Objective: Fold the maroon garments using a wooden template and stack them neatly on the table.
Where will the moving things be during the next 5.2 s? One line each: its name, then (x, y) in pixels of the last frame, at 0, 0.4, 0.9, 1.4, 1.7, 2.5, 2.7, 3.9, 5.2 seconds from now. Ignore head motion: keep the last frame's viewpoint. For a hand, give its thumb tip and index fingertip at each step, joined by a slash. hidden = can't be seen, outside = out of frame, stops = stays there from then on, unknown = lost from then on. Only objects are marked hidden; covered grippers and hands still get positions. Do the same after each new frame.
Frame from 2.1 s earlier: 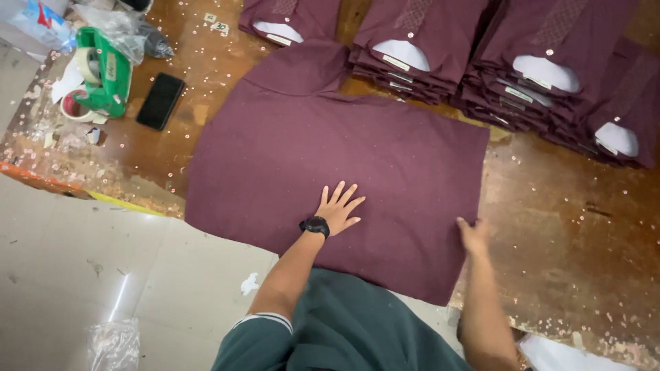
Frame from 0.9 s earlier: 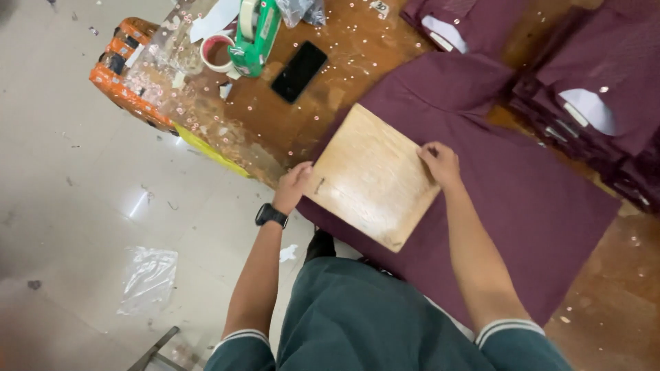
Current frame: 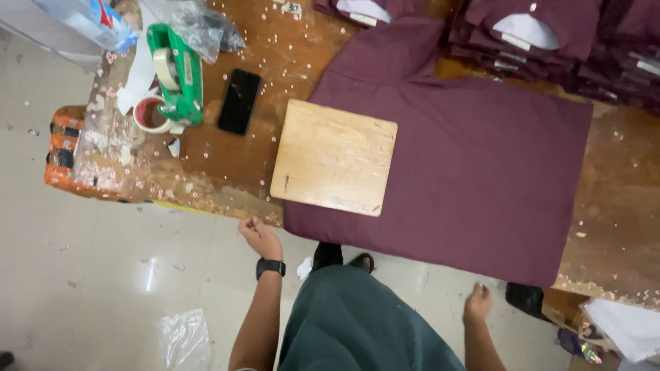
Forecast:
maroon shirt: (443, 165) (447, 181) (479, 188) (463, 162) (452, 152) (460, 136) (461, 136) (447, 177) (456, 185)
left hand: (253, 220)/(252, 219) (309, 262)/(306, 252) (326, 189)/(316, 176) (385, 209)/(391, 190) (396, 198)/(401, 179) (405, 180)/(410, 162) (410, 176)/(410, 160) (346, 177)/(333, 160) (434, 191)/(427, 177)
right hand: (481, 286)/(481, 287) (471, 282)/(462, 280) (587, 264)/(590, 269) (423, 232)/(434, 215) (424, 213)/(432, 195) (556, 245)/(550, 242) (598, 257)/(605, 268) (564, 233)/(569, 227) (543, 197)/(558, 184)

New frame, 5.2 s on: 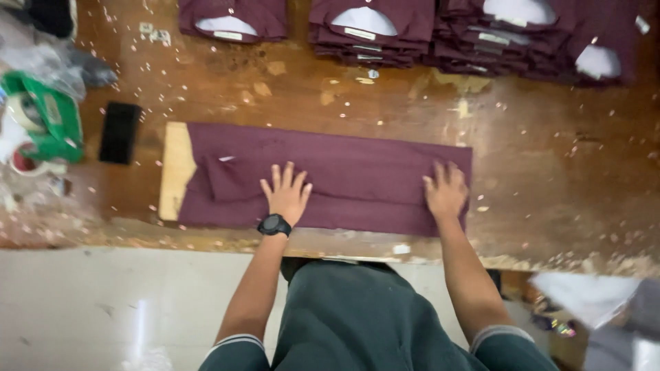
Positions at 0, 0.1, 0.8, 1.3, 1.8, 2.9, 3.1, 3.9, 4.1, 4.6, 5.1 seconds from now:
maroon shirt: (330, 180) (330, 180) (336, 182) (324, 179) (296, 185) (299, 185) (293, 185) (206, 176) (194, 172) (199, 172) (240, 181)
wooden folding board: (177, 171) (177, 171) (177, 171) (177, 171) (177, 171) (177, 171) (177, 171) (177, 171) (177, 171) (145, 151) (294, 213)
left hand: (309, 187)/(304, 174) (320, 186)/(312, 171) (448, 238)/(445, 217) (454, 229)/(460, 208) (346, 222)/(345, 222) (394, 248)/(371, 222) (383, 244)/(362, 218) (203, 217)/(209, 212) (193, 217)/(191, 222) (144, 204)/(146, 214) (256, 252)/(250, 238)
right hand: (427, 178)/(438, 163) (460, 183)/(471, 177) (469, 163)/(468, 151) (450, 150)/(453, 142) (390, 179)/(379, 174) (408, 195)/(391, 191) (399, 194)/(388, 190) (149, 167)/(140, 167) (170, 126)/(161, 114) (198, 124)/(201, 115) (306, 158)/(292, 161)

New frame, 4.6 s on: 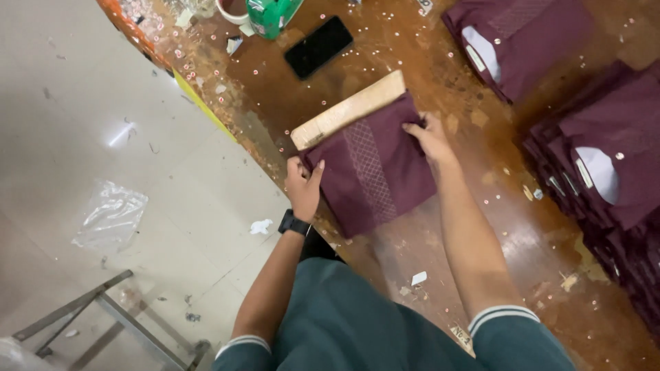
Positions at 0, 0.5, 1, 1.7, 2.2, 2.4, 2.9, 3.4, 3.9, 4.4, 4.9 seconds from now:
maroon shirt: (371, 167) (383, 194) (381, 200) (385, 191) (391, 186) (393, 185) (393, 185) (380, 189) (451, 289) (602, 361) outside
wooden folding board: (349, 111) (391, 247) (391, 247) (390, 249) (395, 250) (400, 277) (506, 272) stops
left hand: (318, 160)/(306, 164) (336, 251)/(345, 239) (343, 243)/(334, 232) (341, 220)/(330, 204) (399, 172)/(407, 152) (398, 173)/(406, 154) (338, 204)/(326, 188) (340, 190)/(329, 187) (440, 259)/(446, 240) (602, 336)/(610, 315) outside
right hand: (402, 125)/(408, 117) (448, 225)/(436, 218) (436, 212)/(438, 210) (447, 224)/(454, 219) (405, 254)/(400, 256) (425, 324)/(418, 321) (469, 250)/(488, 255) (411, 215)/(416, 209) (463, 318)/(477, 300) outside/(615, 370) outside

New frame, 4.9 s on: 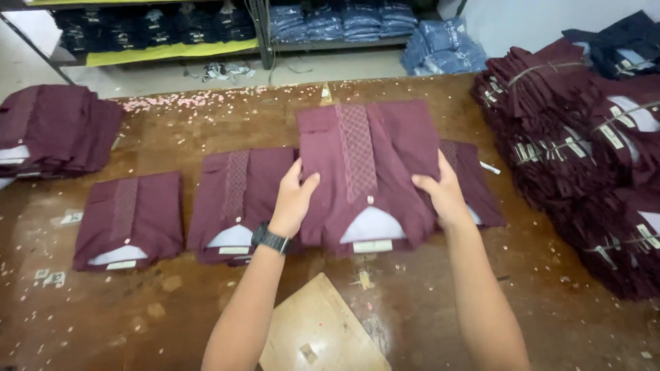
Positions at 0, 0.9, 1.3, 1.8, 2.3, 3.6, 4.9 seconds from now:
maroon shirt: (369, 175) (351, 158) stops
left hand: (320, 175)/(309, 154) (288, 341)/(287, 322) outside outside outside unknown
right hand: (412, 177)/(428, 141) (381, 317)/(382, 301) outside outside outside unknown

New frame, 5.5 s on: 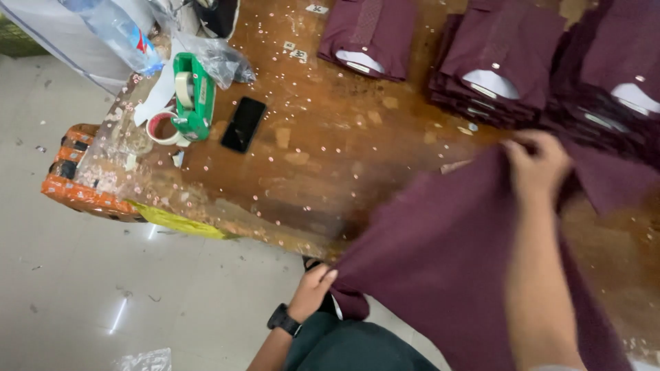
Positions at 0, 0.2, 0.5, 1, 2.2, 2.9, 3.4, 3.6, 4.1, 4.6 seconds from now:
wooden folding board: (497, 198) (497, 198) (497, 198) (497, 198) (565, 176) (384, 199) (321, 176) (323, 180) (325, 179) (319, 176)
maroon shirt: (474, 258) (397, 180) (383, 175) (409, 182) (409, 182) (409, 182) (409, 182) (409, 182) (412, 199) (418, 209)
left hand: (334, 271)/(325, 285) (280, 230)/(270, 218) (308, 172)/(308, 159) (347, 145)/(346, 130) (327, 193)/(328, 180) (286, 185)/(285, 175) (266, 184)/(258, 177) (268, 187)/(261, 179) (273, 191)/(267, 179) (268, 258)/(264, 249)
right hand: (509, 144)/(515, 140) (356, 133)/(363, 111) (410, 195)/(422, 182) (455, 205)/(466, 192) (602, 179)/(610, 183) (426, 173)/(426, 174) (346, 164)/(351, 151) (381, 224)/(388, 211) (479, 299)/(498, 306) (489, 324)/(474, 321)

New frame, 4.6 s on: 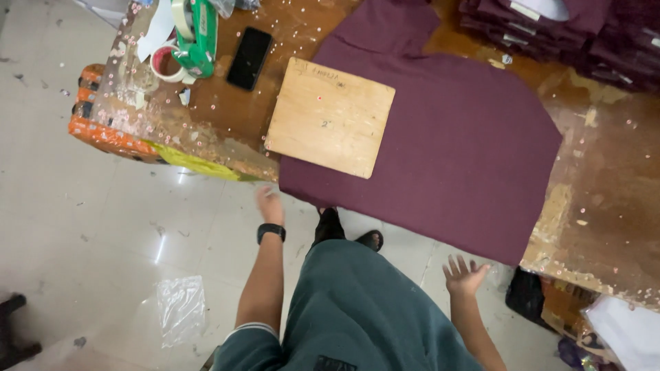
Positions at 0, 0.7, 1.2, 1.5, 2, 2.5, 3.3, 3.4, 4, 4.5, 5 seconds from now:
maroon shirt: (428, 149) (436, 154) (436, 125) (426, 122) (426, 122) (428, 116) (414, 148) (409, 145) (414, 146) stops
left hand: (272, 194)/(269, 186) (310, 166)/(294, 147) (344, 118)/(344, 100) (372, 157)/(382, 141) (365, 87)/(369, 80) (370, 25)/outside (317, 106)/(316, 103) (304, 107)/(311, 104) (379, 132)/(380, 116) (396, 142)/(396, 125) (426, 150)/(418, 132)
right hand: (487, 264)/(473, 261) (538, 255)/(534, 259) (442, 184)/(454, 173) (404, 178)/(412, 160) (523, 133)/(538, 129) (490, 57)/(491, 43) (544, 184)/(543, 177) (530, 189)/(537, 180) (461, 210)/(470, 204) (443, 171)/(455, 157) (567, 170)/(578, 168)

